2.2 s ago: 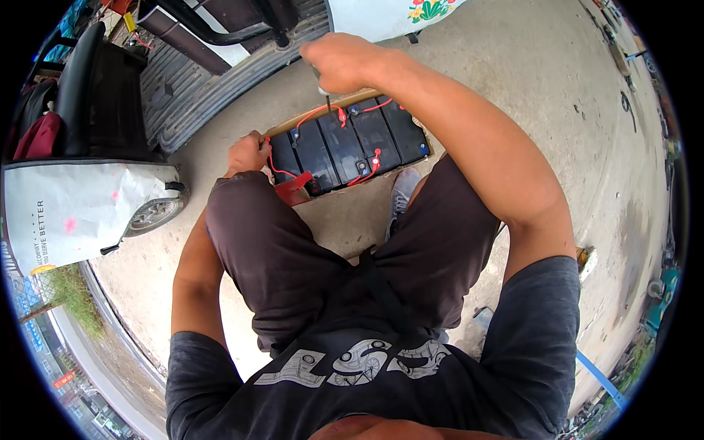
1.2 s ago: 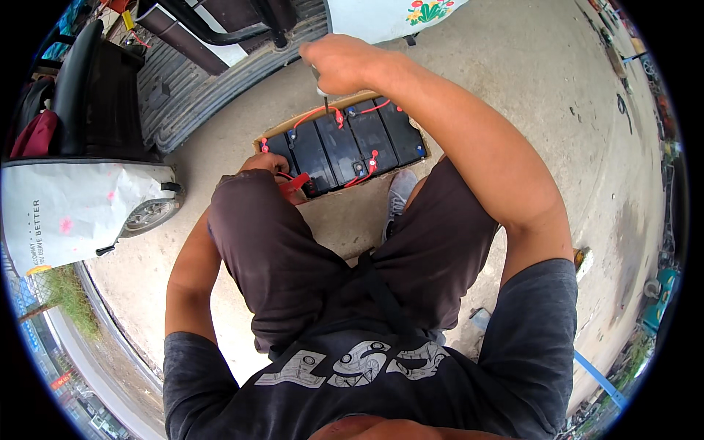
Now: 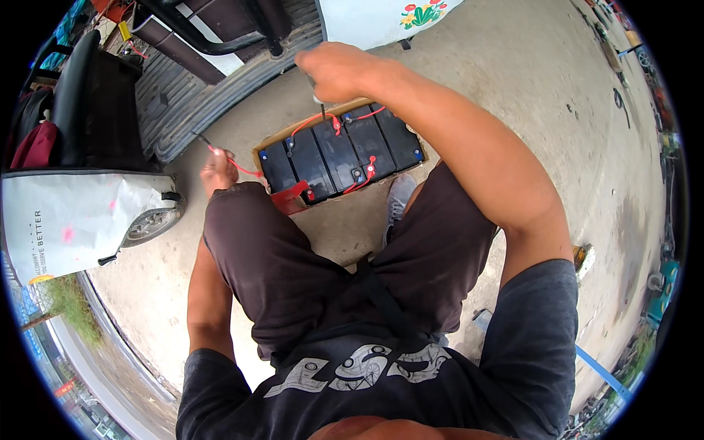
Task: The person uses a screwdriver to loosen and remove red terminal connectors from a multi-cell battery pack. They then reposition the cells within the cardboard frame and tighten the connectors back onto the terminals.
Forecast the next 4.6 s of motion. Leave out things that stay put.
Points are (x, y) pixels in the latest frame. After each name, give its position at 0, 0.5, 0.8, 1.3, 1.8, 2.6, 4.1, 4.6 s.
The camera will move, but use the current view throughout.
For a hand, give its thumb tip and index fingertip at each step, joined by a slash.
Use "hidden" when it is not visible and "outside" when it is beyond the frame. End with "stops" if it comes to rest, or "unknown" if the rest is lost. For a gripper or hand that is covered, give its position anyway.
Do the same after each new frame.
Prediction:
screwdriver with grey-white handle: (319, 99) (321, 100) (324, 95) (324, 94) (323, 96) (356, 104) (379, 106) (377, 107)
long red jumper wire: (240, 167) (210, 169) (213, 172) (223, 175) (242, 172) stops
red jumper wire: (310, 119) (310, 119) (310, 119) (310, 119) (310, 119) (310, 119) (304, 106) (305, 104)
left hand: (218, 144)/(231, 152) (210, 148)/(210, 161) (222, 169)/(223, 181) (233, 170)/(236, 181) (239, 196)/(238, 205) (276, 120)/(273, 117) (296, 111)/(292, 113) (294, 115)/(290, 121)
right hand: (327, 81)/(319, 73) (324, 85)/(314, 75) (333, 83)/(323, 70) (334, 79)/(323, 68) (334, 81)/(320, 68) (370, 92)/(362, 83) (392, 91)/(383, 78) (386, 91)/(377, 79)

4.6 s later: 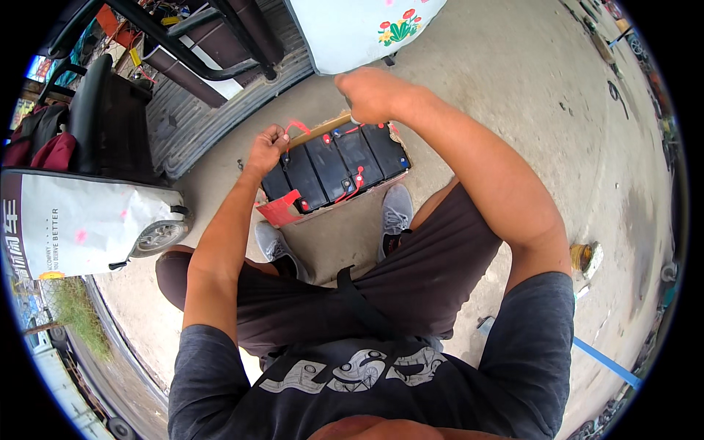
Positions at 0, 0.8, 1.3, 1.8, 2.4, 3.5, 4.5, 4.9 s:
red jumper wire: (294, 123) (280, 130) (266, 135) (275, 105) (248, 183) stops
red jumper wire: (354, 192) (354, 192) (354, 192) (354, 192) (354, 192) (350, 183) (242, 120) (238, 186)
left hand: (287, 135)/(284, 140) (274, 130)/(272, 139) (260, 138)/(258, 148) (267, 114)/(261, 129) (244, 164)/(236, 162) (342, 179)/(334, 180) (240, 112)/(230, 117) (236, 162)/(231, 158)

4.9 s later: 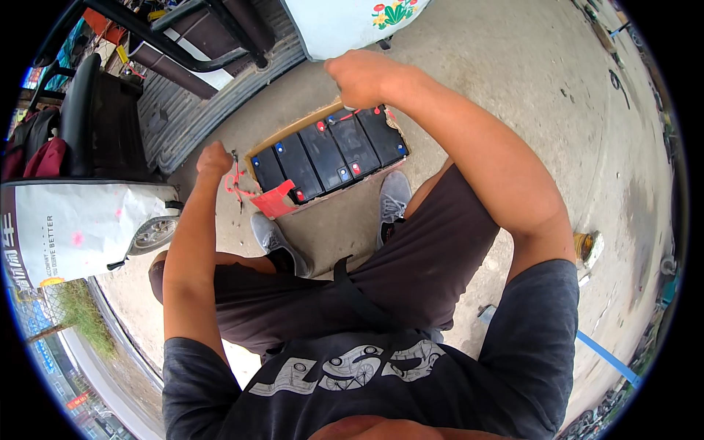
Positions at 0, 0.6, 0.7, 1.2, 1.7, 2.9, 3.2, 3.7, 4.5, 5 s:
screwdriver with grey-white handle: hidden (358, 108) (360, 107) (363, 106) (364, 105) (365, 101) (365, 100) (358, 99) (372, 100) (400, 80)
red jumper wire: (347, 117) (353, 116) (353, 115) (355, 110) (351, 99) (190, 173) (207, 196) (204, 201) hidden hidden
left hand: (228, 154)/(223, 150) (349, 119)/(348, 114) (350, 118)/(350, 112) (349, 117)/(348, 115) (342, 112)/(341, 114) (192, 185)/(193, 191) (207, 211)/(208, 215) (208, 215)/(206, 216) (173, 169)/(177, 171) (250, 161)/(247, 154)
right hand: (351, 88)/(345, 82) (366, 98)/(362, 85) (370, 96)/(365, 84) (378, 97)/(373, 87) (377, 97)/(372, 87) (381, 89)/(375, 83) (382, 88)/(377, 82) (373, 88)/(365, 76) (378, 97)/(375, 75) (414, 76)/(417, 60)

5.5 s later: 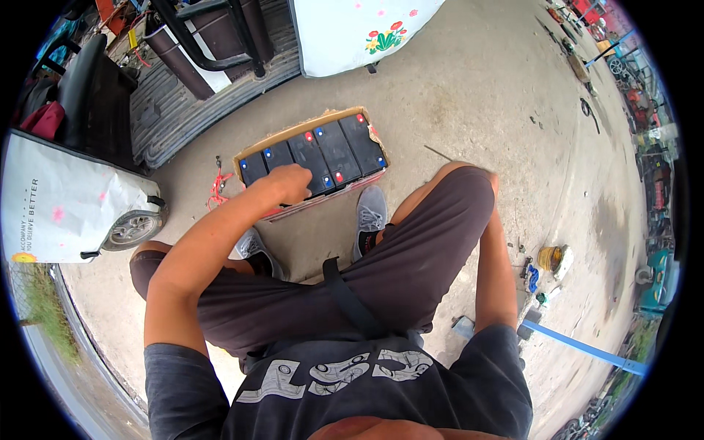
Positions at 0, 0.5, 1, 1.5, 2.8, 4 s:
left hand: (302, 195)/(295, 190) (310, 217)/(305, 207) (307, 229)/(308, 217) (307, 196)/(306, 190) (305, 145)/(298, 142) (317, 144)/(300, 142)
right hand: (463, 170)/(465, 176) (448, 238)/(443, 240) (498, 165)/(498, 163) (334, 138)/(331, 143) (309, 182)/(315, 179) (309, 187)/(310, 193)

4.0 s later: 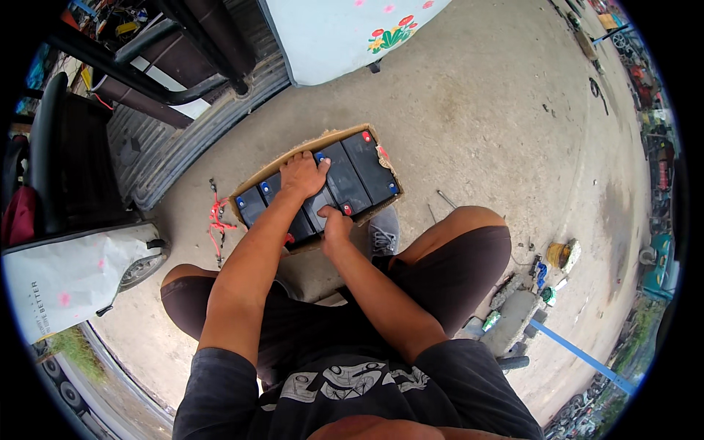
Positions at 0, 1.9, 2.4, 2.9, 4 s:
left hand: (326, 161)/(306, 156) (305, 159)/(301, 157) (291, 174)/(280, 162) (294, 169)/(282, 163) (319, 162)/(299, 166)

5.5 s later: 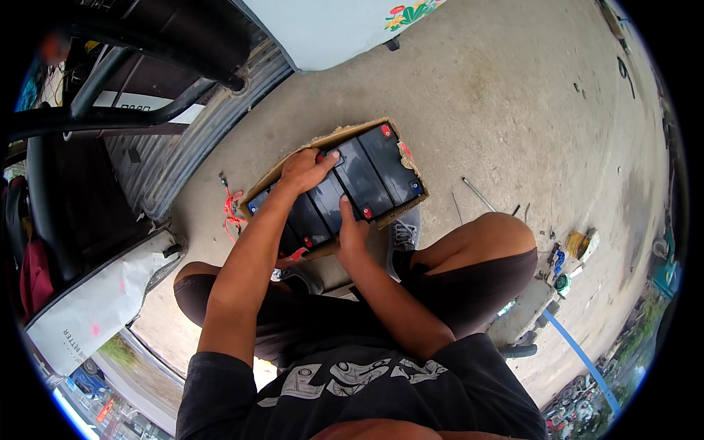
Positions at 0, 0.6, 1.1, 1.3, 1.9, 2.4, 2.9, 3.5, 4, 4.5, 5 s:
black battery pack in cardboard box: (331, 189) (333, 191) (335, 193) (336, 193) (333, 186) (332, 183) (334, 191) (339, 206) (337, 203) (335, 195) (334, 193)
left hand: (337, 156)/(317, 162) (346, 156)/(323, 158) (347, 158)/(320, 164) (345, 158)/(318, 162) (339, 151)/(313, 161) (334, 143)/(310, 151) (336, 149)/(311, 155) (347, 180)/(320, 175) (349, 190)/(323, 172) (345, 184)/(324, 168) (343, 182)/(326, 168)
right hand: (343, 200)/(343, 207) (349, 197)/(345, 204) (351, 199)/(346, 202) (351, 200)/(348, 202) (331, 207)/(333, 207) (323, 204)/(325, 203) (327, 209)/(330, 206) (341, 219)/(343, 215) (343, 227)/(347, 227) (350, 232)/(351, 234) (366, 229)/(372, 219)

